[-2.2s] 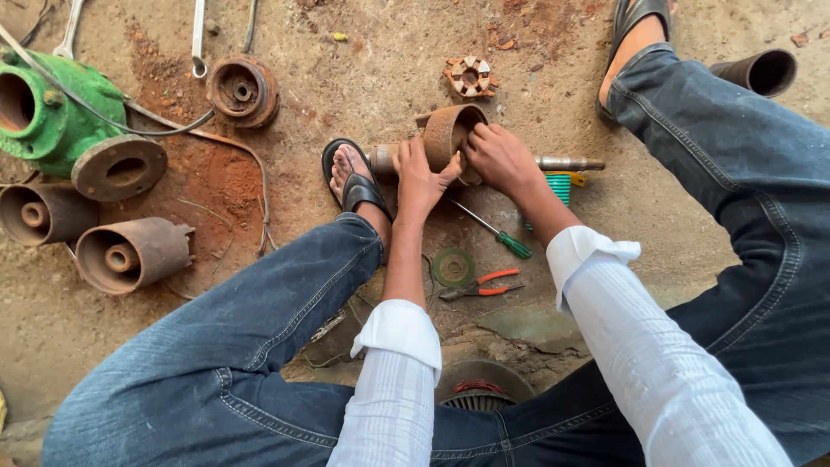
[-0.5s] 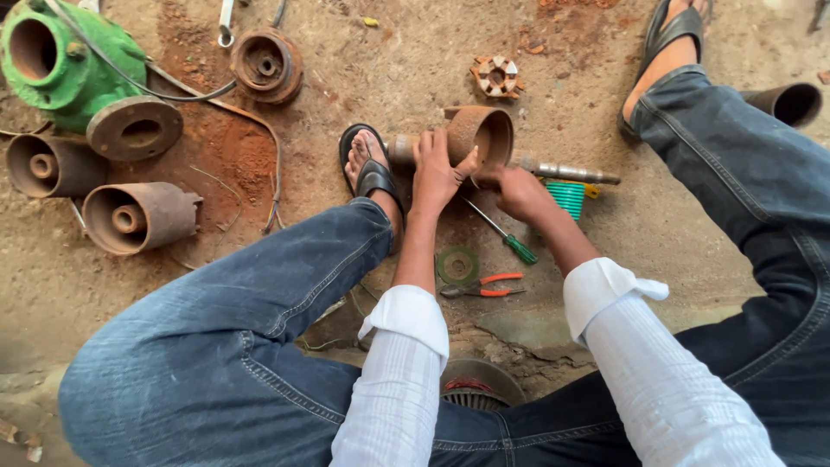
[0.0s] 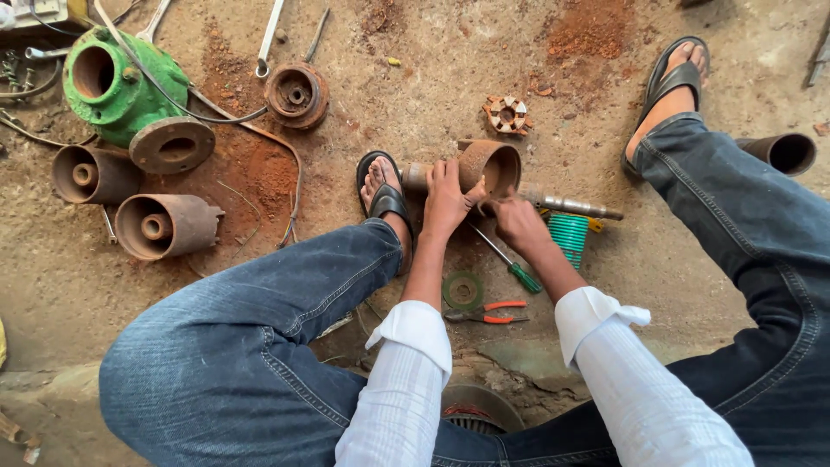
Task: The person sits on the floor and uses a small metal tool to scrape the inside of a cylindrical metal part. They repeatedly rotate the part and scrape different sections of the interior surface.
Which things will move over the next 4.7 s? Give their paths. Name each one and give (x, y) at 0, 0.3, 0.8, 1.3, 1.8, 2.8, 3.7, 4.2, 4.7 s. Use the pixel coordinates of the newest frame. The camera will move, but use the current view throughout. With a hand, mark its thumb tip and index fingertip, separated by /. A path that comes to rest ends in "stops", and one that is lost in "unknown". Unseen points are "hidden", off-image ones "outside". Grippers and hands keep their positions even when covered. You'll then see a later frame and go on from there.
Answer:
small flat brown scraper: (488, 205) (485, 206) (484, 212) (489, 209) (490, 206) (554, 179) (553, 183) (529, 189) (506, 195)
right hand: (502, 216)/(489, 208) (503, 217)/(492, 209) (501, 216)/(493, 211) (504, 214)/(502, 215) (506, 209)/(505, 204) (565, 176)/(562, 168) (562, 182)/(560, 174) (531, 190)/(525, 164) (518, 206)/(514, 181)

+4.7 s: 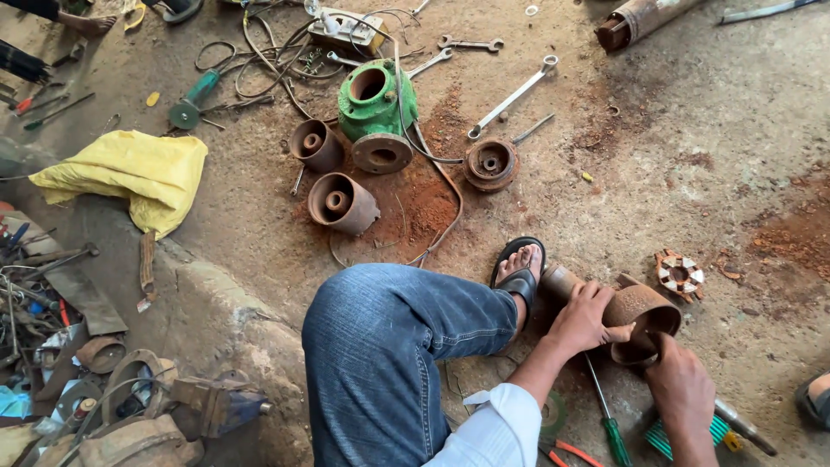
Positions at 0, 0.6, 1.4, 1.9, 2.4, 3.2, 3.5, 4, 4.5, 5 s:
small flat brown scraper: (645, 345) (624, 353) (623, 355) (626, 351) (624, 350) (620, 351) (618, 352) (637, 343) (660, 332) (652, 324)
right hand: (653, 364)/(660, 337) (642, 354)/(634, 346) (642, 365)/(632, 351) (623, 364)/(616, 345) (621, 354)/(621, 347) (620, 367)/(623, 355) (627, 363)/(626, 350) (628, 365)/(621, 345) (659, 337)/(664, 331) (647, 324)/(643, 316)

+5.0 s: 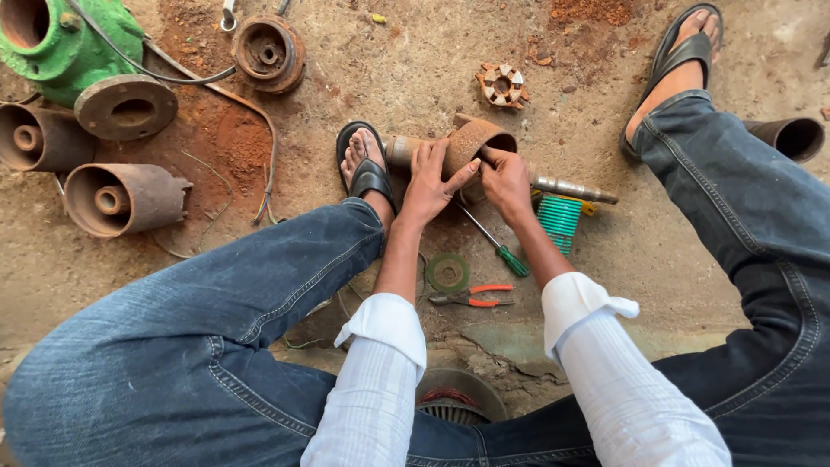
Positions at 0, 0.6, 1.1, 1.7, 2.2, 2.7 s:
small flat brown scraper: (485, 158) (496, 164) (478, 187) (477, 189) (475, 190) (468, 197)
right hand: (480, 161)/(476, 154) (504, 177)/(499, 173) (478, 191)/(474, 183) (476, 194)/(475, 190) (478, 196)/(471, 190) (478, 199)/(481, 197)

